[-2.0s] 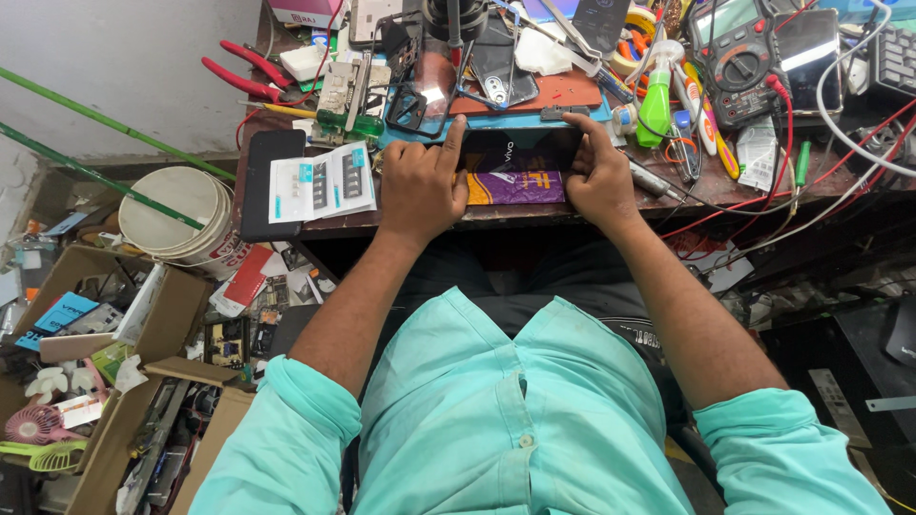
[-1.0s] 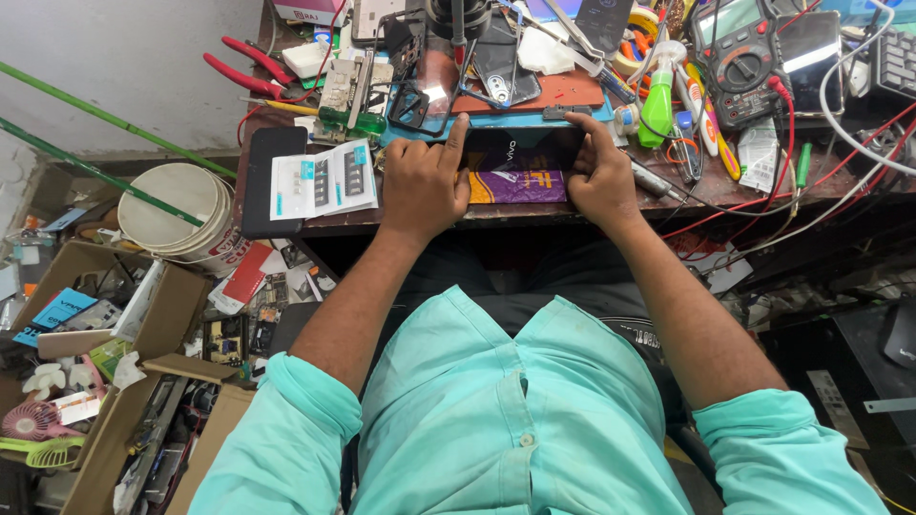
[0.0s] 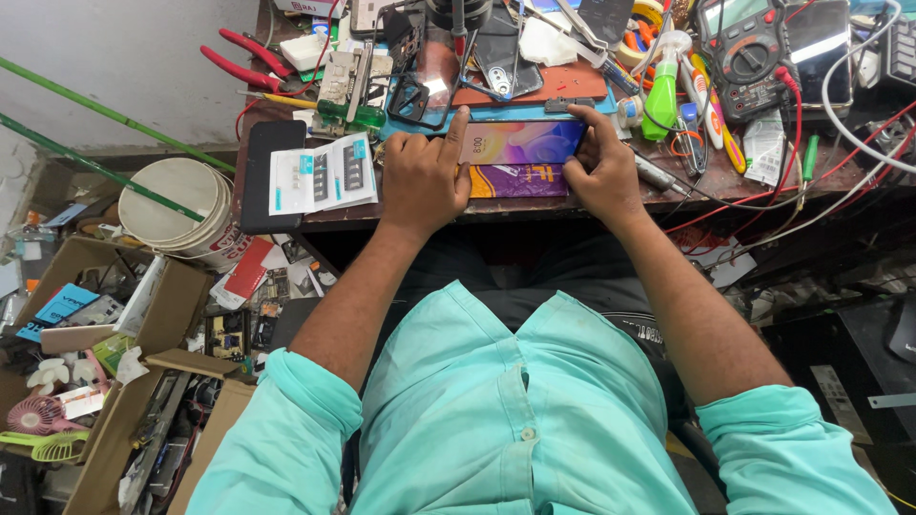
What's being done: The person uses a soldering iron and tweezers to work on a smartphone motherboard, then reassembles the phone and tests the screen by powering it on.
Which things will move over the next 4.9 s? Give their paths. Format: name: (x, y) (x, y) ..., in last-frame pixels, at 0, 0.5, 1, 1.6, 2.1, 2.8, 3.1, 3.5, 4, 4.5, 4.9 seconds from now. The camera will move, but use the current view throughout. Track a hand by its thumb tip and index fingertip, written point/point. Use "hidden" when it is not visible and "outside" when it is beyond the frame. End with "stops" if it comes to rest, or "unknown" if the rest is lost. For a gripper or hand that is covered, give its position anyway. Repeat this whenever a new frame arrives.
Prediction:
right hand: (569, 160)/(571, 106) (542, 152)/(573, 115) (543, 137)/(575, 117) (548, 142)/(575, 115) (551, 141)/(576, 116) (549, 112)/(581, 108) (560, 125)/(568, 97) (563, 161)/(568, 102) (568, 157)/(568, 102) (582, 126)/(565, 105) (564, 131)/(563, 106)

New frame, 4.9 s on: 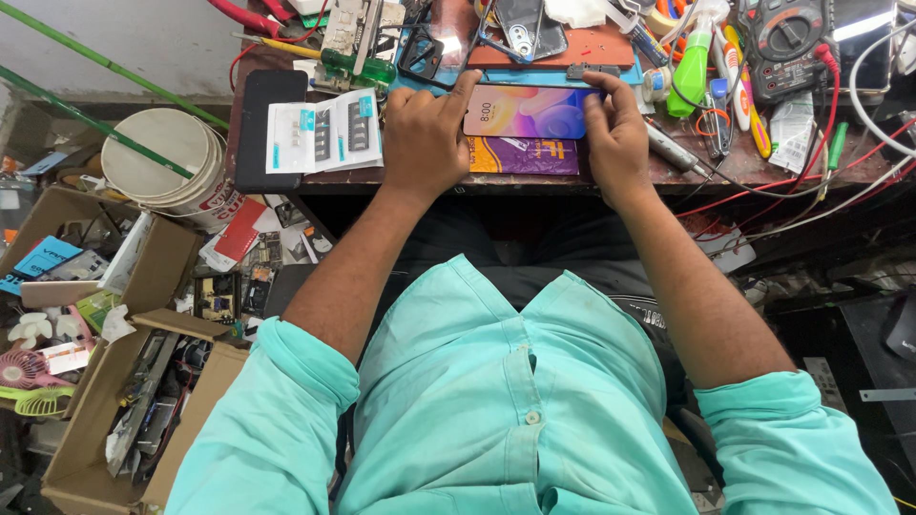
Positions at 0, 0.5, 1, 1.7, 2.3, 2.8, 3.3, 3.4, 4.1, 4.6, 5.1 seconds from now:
left hand: (458, 127)/(475, 69) (459, 126)/(476, 67) (458, 124)/(477, 64) (457, 124)/(476, 66) (458, 122)/(477, 64) (456, 122)/(475, 65) (458, 121)/(476, 66) (458, 121)/(476, 66) (461, 124)/(476, 68) (480, 104)/(479, 91) (479, 106)/(478, 95)
right hand: (581, 105)/(583, 78) (599, 94)/(585, 74) (600, 97)/(587, 73) (578, 143)/(589, 73) (576, 132)/(592, 70) (563, 128)/(591, 73) (589, 116)/(590, 67) (581, 114)/(589, 68) (580, 120)/(589, 73) (574, 92)/(567, 88) (535, 101)/(541, 88)

